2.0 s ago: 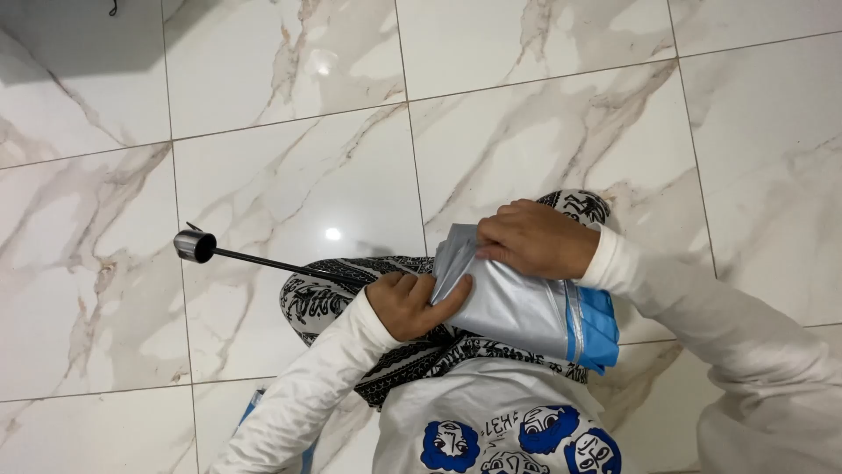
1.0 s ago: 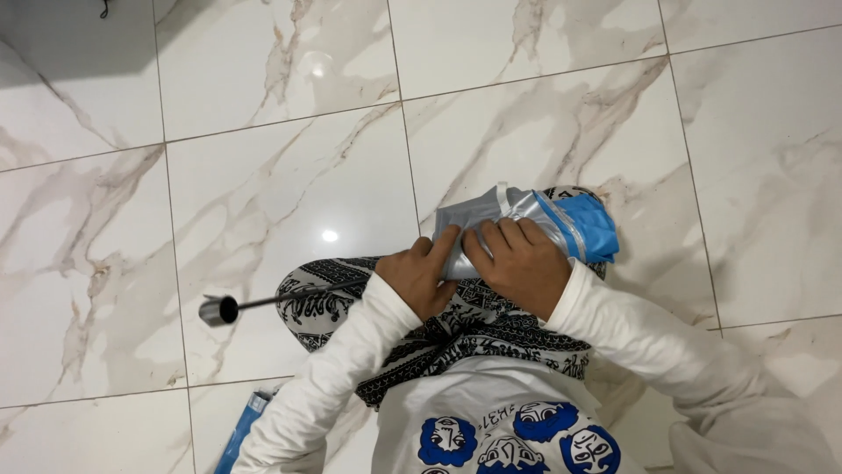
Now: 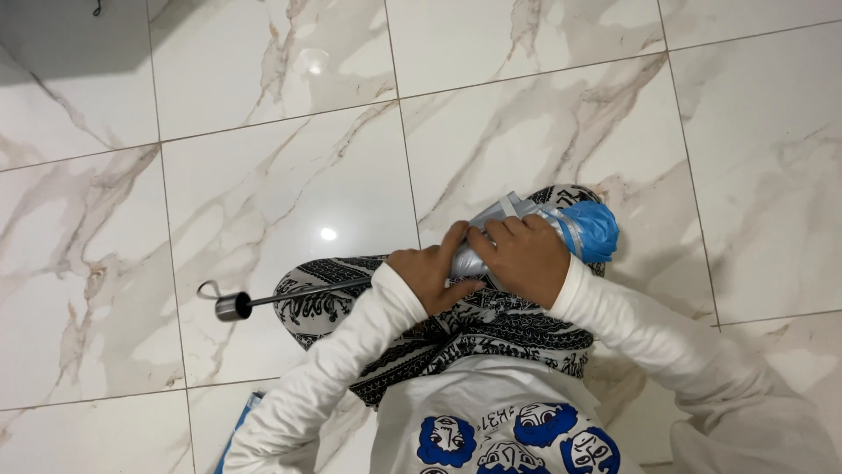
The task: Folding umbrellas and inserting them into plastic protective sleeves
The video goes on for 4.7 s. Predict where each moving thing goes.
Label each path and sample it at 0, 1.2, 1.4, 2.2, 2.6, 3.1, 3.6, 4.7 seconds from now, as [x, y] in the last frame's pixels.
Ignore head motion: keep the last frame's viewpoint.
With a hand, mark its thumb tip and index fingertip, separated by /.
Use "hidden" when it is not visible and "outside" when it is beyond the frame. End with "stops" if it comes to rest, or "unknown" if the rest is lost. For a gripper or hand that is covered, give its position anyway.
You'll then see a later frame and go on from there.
blue and silver folding umbrella: [503, 241] [501, 267] [500, 265] [499, 299] [453, 241] [437, 210] [424, 195] [399, 157]
left hand: [480, 289]/[466, 223] [480, 288]/[471, 246] [485, 304]/[461, 228] [450, 297]/[464, 272] [400, 248]/[424, 245] [388, 228]/[416, 246] [378, 221]/[415, 251] [367, 197]/[405, 208]
right hand: [488, 246]/[472, 230] [481, 291]/[477, 270] [486, 283]/[466, 256] [488, 252]/[465, 275] [481, 227]/[472, 236] [480, 224]/[472, 215] [477, 215]/[480, 208] [448, 195]/[453, 212]

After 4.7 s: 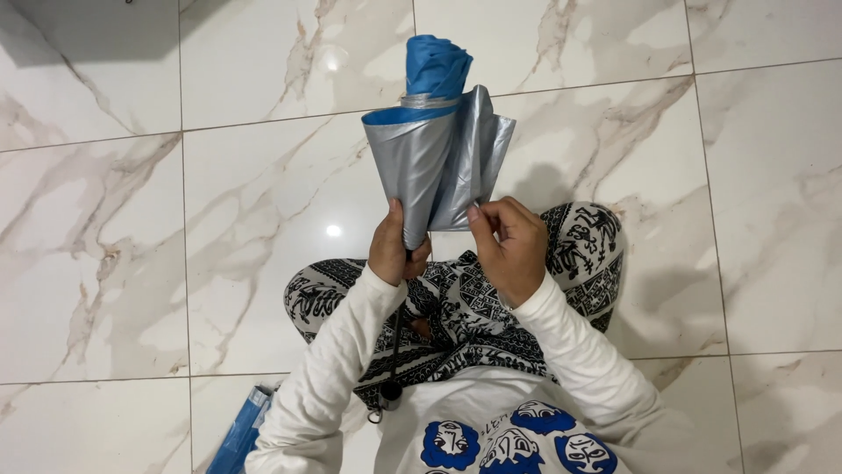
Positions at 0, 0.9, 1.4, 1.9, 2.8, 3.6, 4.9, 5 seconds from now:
blue and silver folding umbrella: [424, 165] [404, 154] [415, 162] [431, 174] [444, 188] [450, 207] [480, 239] [483, 244]
left hand: [388, 202]/[424, 214] [374, 196]/[412, 225] [377, 209]/[416, 229] [392, 225]/[429, 240] [395, 223]/[408, 287] [398, 235]/[401, 296] [437, 244]/[441, 248] [447, 257]/[443, 249]
right hand: [471, 207]/[474, 223] [460, 198]/[474, 227] [491, 203]/[508, 190] [488, 190]/[534, 150] [534, 163]/[525, 148] [504, 190]/[491, 188] [500, 274]/[469, 247] [496, 270]/[472, 253]

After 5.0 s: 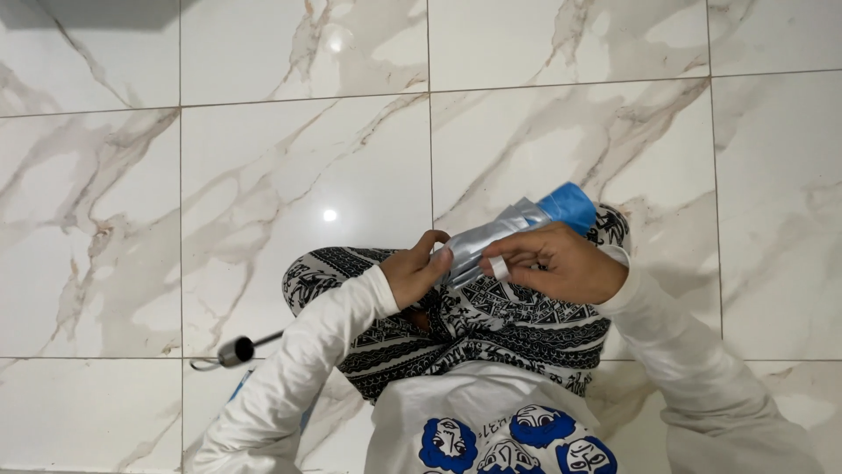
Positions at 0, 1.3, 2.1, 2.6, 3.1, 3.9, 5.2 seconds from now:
blue and silver folding umbrella: [492, 242] [501, 267] [494, 260] [488, 254] [488, 267] [493, 261] [583, 249]
left hand: [455, 254]/[448, 245] [491, 317]/[495, 232] [456, 276]/[461, 251] [449, 271]/[456, 244] [463, 261]/[473, 249] [452, 275]/[464, 240] [549, 261]/[550, 232]
right hand: [504, 270]/[481, 252] [494, 266]/[492, 261] [504, 278]/[499, 278] [498, 281]/[495, 279] [497, 270]/[492, 269] [510, 255]/[510, 244] [627, 249]/[645, 218]

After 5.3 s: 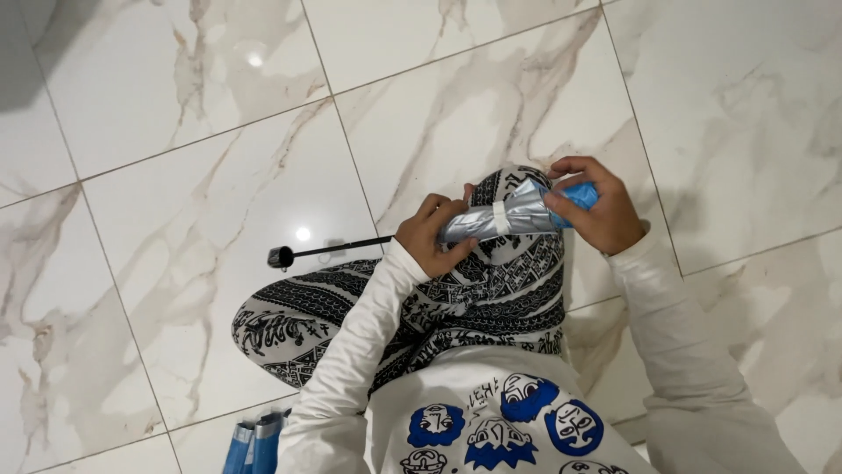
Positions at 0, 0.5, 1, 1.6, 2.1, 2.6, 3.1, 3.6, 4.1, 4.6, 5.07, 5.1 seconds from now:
blue and silver folding umbrella: [501, 217] [357, 193] [339, 145] [373, 183] [424, 195] [528, 230] [526, 226] stops
left hand: [476, 241]/[466, 208] [404, 201]/[361, 146] [380, 179]/[350, 154] [404, 191]/[387, 167] [442, 216]/[421, 175] [496, 235]/[494, 216] [495, 225]/[495, 222] [494, 221]/[492, 222] [496, 224]/[495, 220] [491, 224]/[490, 221] [500, 229]/[496, 223] [500, 229]/[495, 224]
right hand: [544, 202]/[553, 170] [321, 159]/[320, 163] unknown

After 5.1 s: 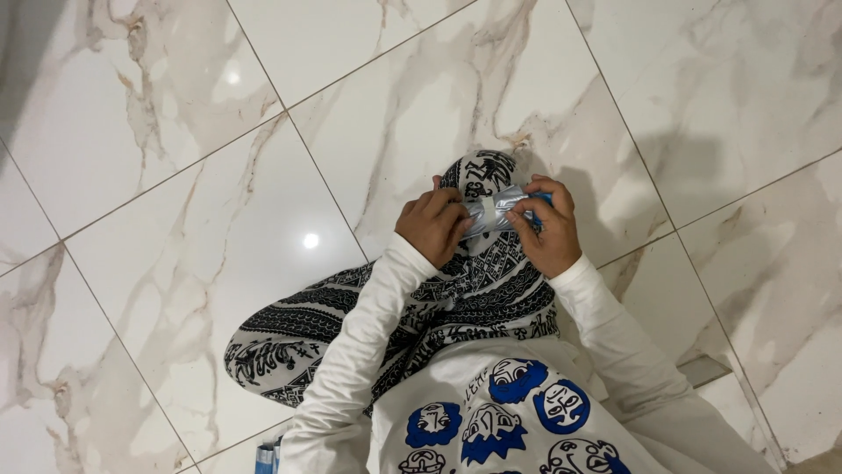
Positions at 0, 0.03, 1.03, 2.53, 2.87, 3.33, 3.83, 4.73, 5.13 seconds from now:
left hand: [467, 220]/[462, 214] [467, 219]/[462, 214] [462, 212]/[454, 210] [457, 191]/[452, 192] [465, 210]/[458, 195] [455, 220]/[448, 219] [453, 211]/[445, 210] [452, 222]/[443, 215] [454, 200]/[446, 206]
right hand: [510, 209]/[517, 213] [510, 209]/[517, 212] [510, 205]/[520, 208] [510, 207]/[513, 188] [510, 220]/[509, 208] [505, 233]/[506, 205] [513, 211]/[514, 208] [515, 207]/[521, 204] [524, 200]/[528, 191]

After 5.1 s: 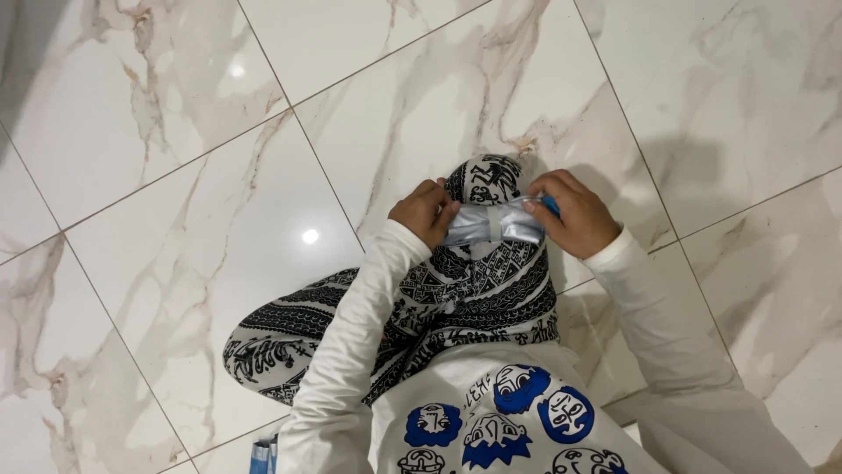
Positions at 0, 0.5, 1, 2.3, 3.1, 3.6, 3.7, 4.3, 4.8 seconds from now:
blue and silver folding umbrella: [492, 222] [491, 219] [491, 218] [494, 215] [486, 217] [472, 233] [465, 228] [435, 223] [377, 197]
left hand: [458, 205]/[449, 210] [461, 229]/[453, 221] [456, 205]/[446, 211] [458, 194]/[446, 206] [470, 221]/[468, 187] [452, 260]/[443, 235] [445, 257]/[433, 232] [422, 262]/[413, 239] [389, 226]/[333, 191]
right hand: [528, 207]/[532, 198] [522, 222]/[527, 219] [528, 199]/[534, 204] [527, 179]/[533, 200] [502, 231]/[497, 192] [475, 256]/[469, 216] [465, 252]/[443, 204] [497, 206]/[470, 170] [399, 263]/[394, 220]

